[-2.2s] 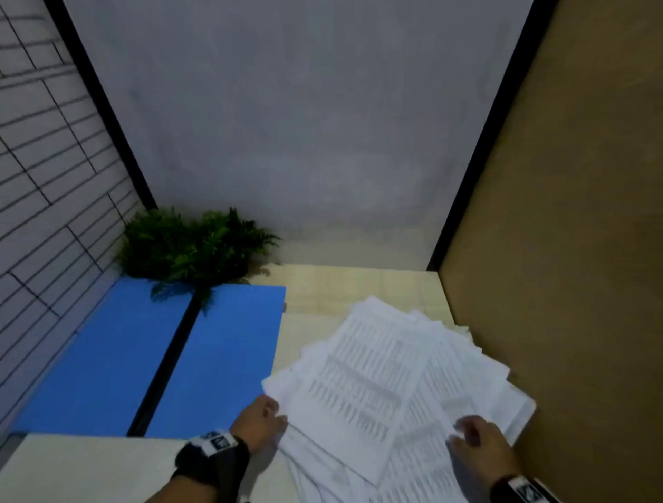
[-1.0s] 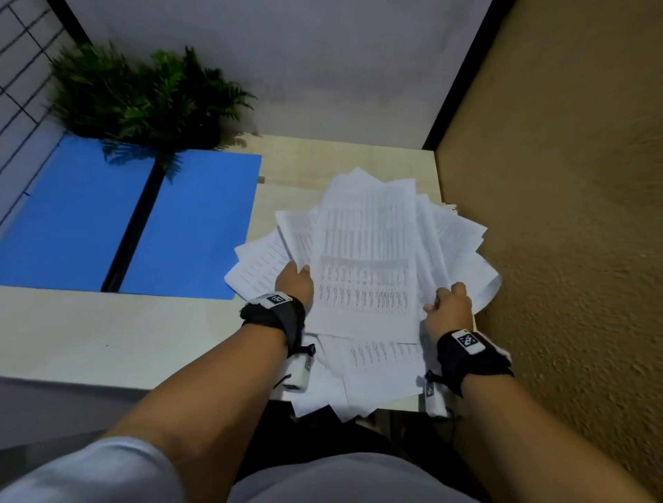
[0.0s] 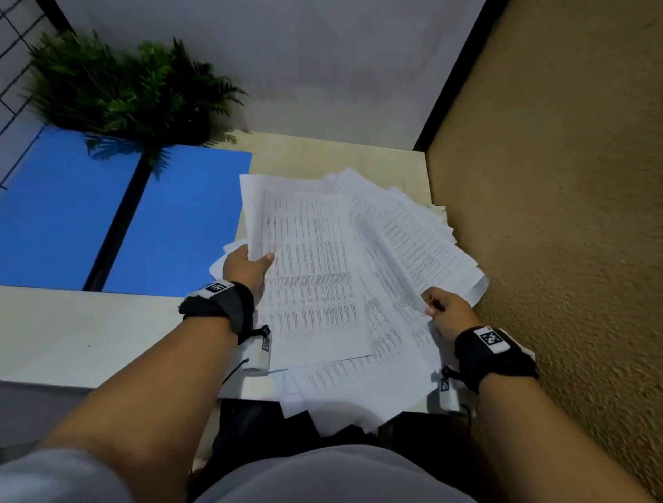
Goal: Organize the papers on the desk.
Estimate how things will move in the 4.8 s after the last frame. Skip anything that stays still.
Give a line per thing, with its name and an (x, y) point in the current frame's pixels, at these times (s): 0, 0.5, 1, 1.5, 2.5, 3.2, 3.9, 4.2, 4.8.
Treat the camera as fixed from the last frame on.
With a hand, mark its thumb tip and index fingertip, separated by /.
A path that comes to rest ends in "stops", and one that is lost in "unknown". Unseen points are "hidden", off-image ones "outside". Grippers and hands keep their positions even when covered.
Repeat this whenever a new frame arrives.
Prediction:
stack of printed papers: (309, 275) (321, 293) (329, 294) (315, 285) (316, 299) (298, 313) (315, 297) (272, 280) (279, 294)
bunch of printed sheets: hidden hidden hidden (406, 245) (509, 179) (340, 292) hidden hidden hidden
bunch of printed sheets: hidden hidden hidden hidden hidden hidden (401, 266) (395, 273) (353, 286)
left hand: (272, 255)/(267, 247) (286, 279)/(268, 266) (301, 299)/(288, 279) (283, 289)/(259, 274) (279, 316)/(276, 294) (271, 280)/(266, 280) (280, 299)/(279, 287) (233, 286)/(220, 282) (237, 305)/(238, 292)
right hand: (433, 315)/(421, 309) (404, 307)/(401, 304) (374, 307)/(371, 314) (401, 293)/(413, 289) (582, 240)/(582, 222) (393, 299)/(383, 299) (402, 276)/(405, 271) (447, 262)/(443, 259) (351, 299)/(363, 294)

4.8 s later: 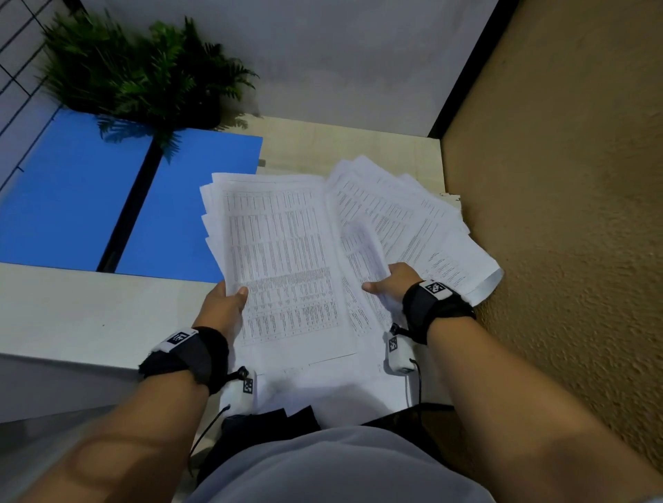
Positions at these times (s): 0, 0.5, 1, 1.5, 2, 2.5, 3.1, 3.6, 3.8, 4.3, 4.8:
stack of printed papers: (288, 280) (281, 285) (300, 281) (295, 298) (297, 284) (315, 289) (320, 289) (306, 286) (310, 288) (312, 291) (292, 291)
bunch of printed sheets: (363, 275) (373, 244) (430, 214) (399, 219) (345, 302) (340, 314) hidden hidden hidden hidden hidden
bunch of printed sheets: hidden hidden hidden hidden hidden hidden (397, 216) (396, 227) (392, 229) (481, 152) (345, 265)
left hand: (246, 290)/(247, 277) (241, 289)/(242, 282) (268, 273)/(251, 268) (276, 257)/(274, 262) (273, 277)/(265, 267) (277, 264)/(262, 262) (292, 285)/(274, 268) (265, 290)/(256, 274) (268, 291)/(260, 275) (274, 291)/(267, 273) (292, 275)/(272, 266)
right hand: (360, 288)/(373, 283) (389, 261)/(400, 258) (472, 224)/(478, 209) (462, 207)/(461, 190) (389, 277)/(404, 261) (377, 271)/(383, 279) (363, 250)/(370, 253) (396, 261)/(404, 262) (377, 275)/(395, 271) (533, 176)/(551, 148) (382, 267)/(395, 259)

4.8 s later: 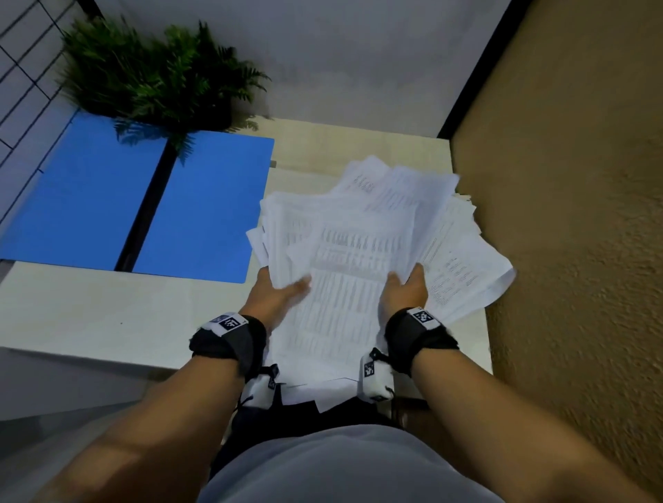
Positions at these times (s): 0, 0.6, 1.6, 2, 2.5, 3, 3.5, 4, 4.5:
stack of printed papers: (306, 290) (338, 293) (326, 292) (332, 296) (307, 319) (312, 299) (311, 315) (326, 296) (332, 297)
bunch of printed sheets: hidden (418, 214) (427, 211) (523, 155) (385, 241) (422, 240) (419, 194) (351, 281) hidden
left hand: (306, 274)/(285, 265) (297, 290)/(281, 273) (289, 310)/(291, 287) (287, 311)/(293, 286) (275, 262)/(273, 251) (273, 279)/(272, 275) (283, 272)/(270, 287) (287, 264)/(267, 266) (289, 299)/(280, 281)
right hand: (395, 267)/(407, 259) (411, 278)/(405, 289) (445, 264)/(443, 260) (572, 212)/(565, 210) (431, 261)/(424, 261) (474, 256)/(468, 254) (456, 232)/(473, 206) (395, 295)/(401, 302) (436, 286)/(451, 291)

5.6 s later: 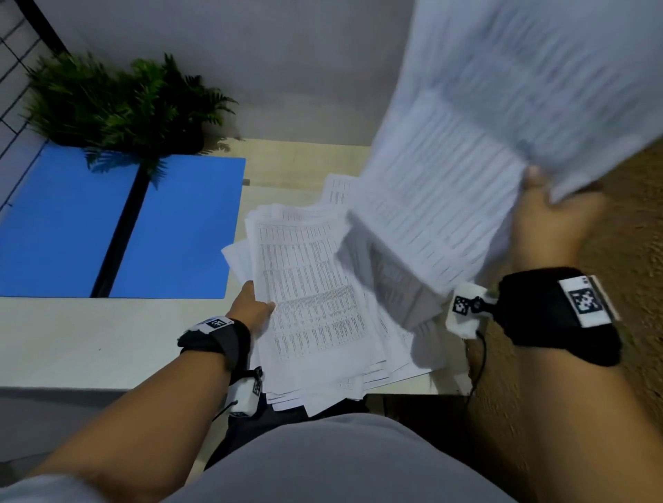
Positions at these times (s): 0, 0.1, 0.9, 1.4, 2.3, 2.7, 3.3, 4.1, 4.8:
stack of printed papers: (314, 303) (307, 321) (303, 303) (309, 303) (312, 303) (301, 330) (300, 330) (301, 312) (309, 314)
bunch of printed sheets: (487, 135) (418, 180) hidden hidden hidden hidden hidden hidden hidden
bunch of printed sheets: hidden hidden (395, 239) (403, 228) (485, 140) (348, 271) (339, 276) (340, 303) (334, 307)
left hand: (273, 302)/(267, 287) (276, 296)/(266, 288) (261, 312)/(262, 295) (261, 311)/(263, 299) (272, 308)/(247, 263) (264, 272)/(275, 283) (273, 292)/(265, 298) (272, 278)/(274, 284) (277, 271)/(284, 290)
right hand: (535, 165)/(537, 164) (454, 202)/(457, 195) (405, 265)/(427, 270) (423, 258)/(425, 256) (543, 179)/(549, 163) (383, 296)/(403, 262) (377, 261)/(401, 245) (370, 273)/(382, 282) (372, 268)/(378, 269)

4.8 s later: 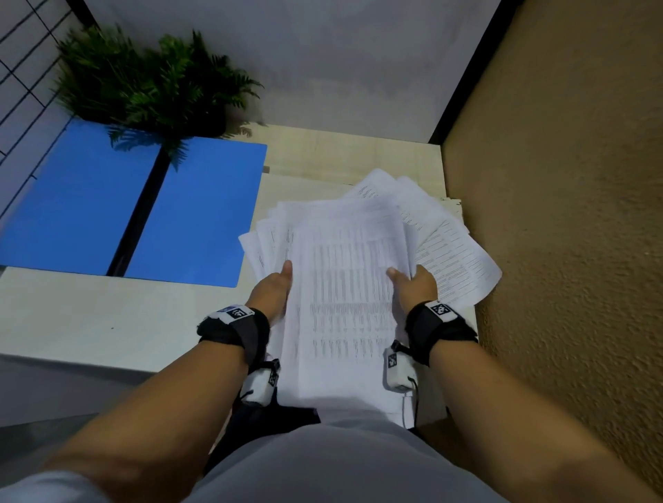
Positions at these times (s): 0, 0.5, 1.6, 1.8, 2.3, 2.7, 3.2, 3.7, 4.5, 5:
stack of printed papers: (321, 311) (324, 310) (335, 297) (337, 299) (331, 301) (326, 304) (318, 302) (318, 300) (326, 298) (325, 295)
bunch of printed sheets: (443, 244) (443, 244) (443, 244) (443, 244) (443, 244) (443, 244) (433, 235) (441, 249) (439, 230) (554, 149)
left hand: (291, 264)/(297, 284) (289, 289)/(291, 293) (290, 294)/(284, 284) (293, 286)/(289, 299) (282, 287)/(291, 292) (304, 299)/(276, 270) (289, 304)/(277, 281) (283, 301)/(278, 273) (293, 294)/(287, 281) (283, 290)/(282, 270)
right hand: (389, 269)/(395, 270) (391, 285)/(412, 283) (408, 296)/(405, 290) (405, 292)/(403, 286) (421, 286)/(421, 285) (382, 272)/(394, 258) (399, 254)/(423, 254) (435, 294)/(441, 304) (440, 274)/(438, 280) (584, 189)/(576, 194)

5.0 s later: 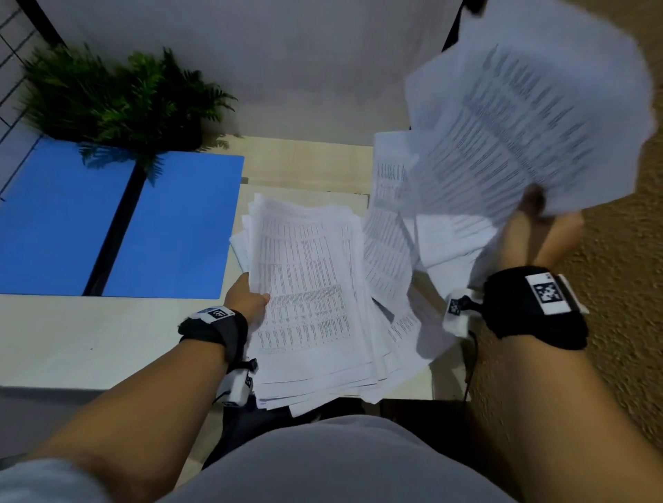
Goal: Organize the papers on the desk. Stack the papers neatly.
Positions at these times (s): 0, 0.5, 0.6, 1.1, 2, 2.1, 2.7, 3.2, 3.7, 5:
stack of printed papers: (309, 301) (310, 321) (309, 337) (310, 311) (313, 299) (317, 299) (315, 294) (307, 301) (305, 310) (322, 297)
bunch of printed sheets: (502, 150) (434, 147) (383, 202) (337, 291) hidden hidden hidden hidden hidden hidden
pair of printed sheets: hidden hidden hidden (438, 231) (421, 242) (423, 244) (458, 159) (374, 241) (351, 261) hidden
left hand: (266, 298)/(265, 279) (278, 283)/(265, 280) (266, 269)/(257, 278) (268, 277)/(255, 274) (278, 304)/(264, 282) (278, 304)/(268, 278) (282, 299)/(248, 253) (277, 269)/(273, 268) (271, 263)/(283, 276) (304, 285)/(287, 288)
right hand: (538, 185)/(532, 190) (473, 183)/(482, 182) (418, 231)/(421, 231) (364, 293)/(382, 294) (414, 278)/(450, 292) (407, 280)/(437, 296) (468, 215)/(464, 219) (383, 279)/(388, 268) (399, 288)/(392, 290) (368, 297)/(382, 289)

